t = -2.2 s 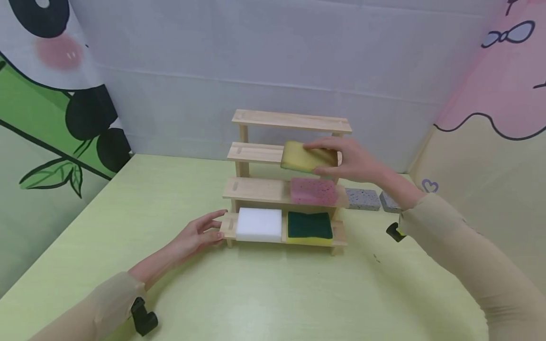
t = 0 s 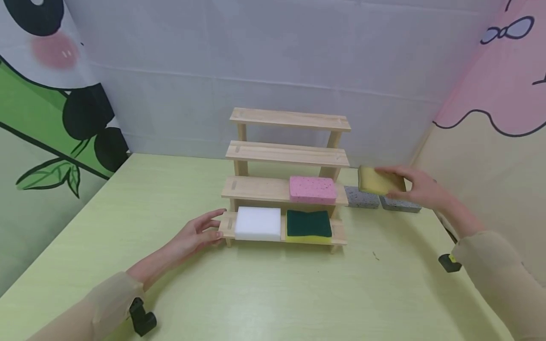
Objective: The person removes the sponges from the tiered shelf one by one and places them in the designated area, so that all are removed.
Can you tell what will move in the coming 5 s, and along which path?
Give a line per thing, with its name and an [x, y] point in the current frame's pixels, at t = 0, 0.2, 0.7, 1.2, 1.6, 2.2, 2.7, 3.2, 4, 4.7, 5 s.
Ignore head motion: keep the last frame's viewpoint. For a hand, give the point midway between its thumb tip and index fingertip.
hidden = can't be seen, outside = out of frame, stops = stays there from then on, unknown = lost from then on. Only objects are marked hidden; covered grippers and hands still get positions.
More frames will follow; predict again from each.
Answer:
yellow sponge: [381, 181] [380, 186] [374, 198] [370, 206] [368, 213] [366, 217] stops
right hand: [370, 183] [370, 188] [363, 198] [358, 206] [356, 212] [356, 217] [356, 220] stops

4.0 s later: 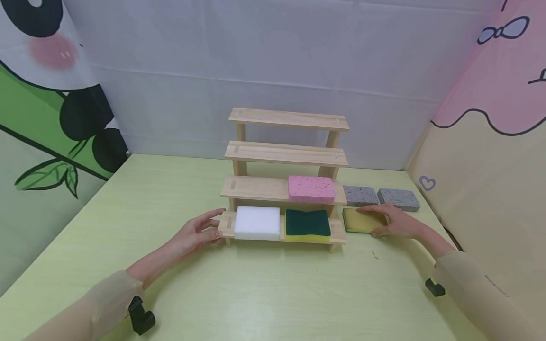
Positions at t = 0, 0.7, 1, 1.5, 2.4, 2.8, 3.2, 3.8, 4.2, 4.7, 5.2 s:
right hand: [354, 221] [355, 222] [355, 222] [355, 220] [359, 195] [358, 183] [358, 172] [347, 165] [334, 169] [320, 176] [312, 183]

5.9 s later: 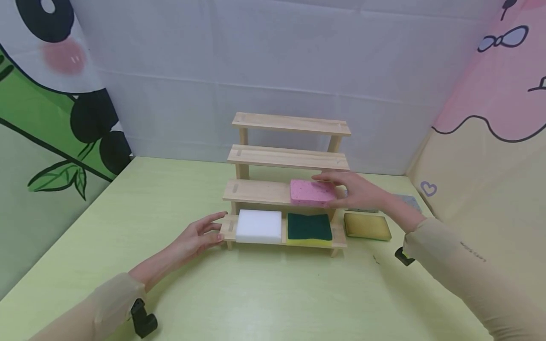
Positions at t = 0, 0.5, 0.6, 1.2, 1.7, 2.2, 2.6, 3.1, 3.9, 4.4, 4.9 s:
pink sponge: [313, 193] [313, 193] [313, 193] [313, 193] [314, 193] [314, 193] [318, 191] [339, 182] [379, 171] [403, 171] [412, 183]
right hand: [309, 192] [307, 194] [307, 194] [306, 195] [307, 195] [307, 194] [312, 193] [334, 184] [374, 174] [397, 173] [407, 184]

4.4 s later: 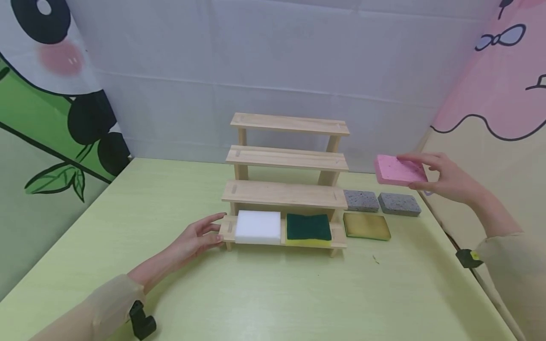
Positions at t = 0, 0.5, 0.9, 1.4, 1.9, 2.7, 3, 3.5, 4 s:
pink sponge: [401, 170] [411, 182] [413, 200] [414, 211] [411, 220] [409, 226] stops
right hand: [395, 173] [405, 184] [407, 200] [407, 211] [404, 220] [403, 228] stops

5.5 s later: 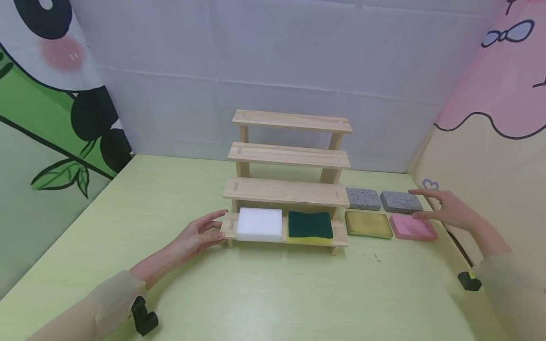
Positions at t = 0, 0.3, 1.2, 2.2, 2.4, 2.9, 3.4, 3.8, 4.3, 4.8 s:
right hand: [401, 204] [394, 188] [353, 172] [290, 191] [282, 197] [266, 214] [260, 223] [259, 225] [257, 225] [255, 228]

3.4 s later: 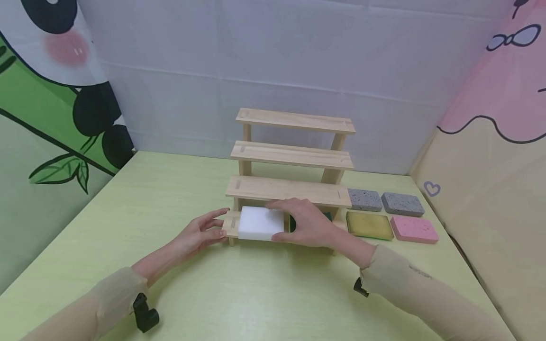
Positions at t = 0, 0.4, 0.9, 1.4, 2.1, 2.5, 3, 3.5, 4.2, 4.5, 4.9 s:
white sponge: [261, 223] [261, 223] [261, 224] [260, 224] [259, 225] [260, 216] [276, 210] [303, 207] [341, 211] [361, 216] [377, 222]
right hand: [261, 222] [261, 224] [258, 225] [257, 227] [256, 228] [257, 221] [273, 212] [300, 210] [339, 213] [357, 217] [374, 223]

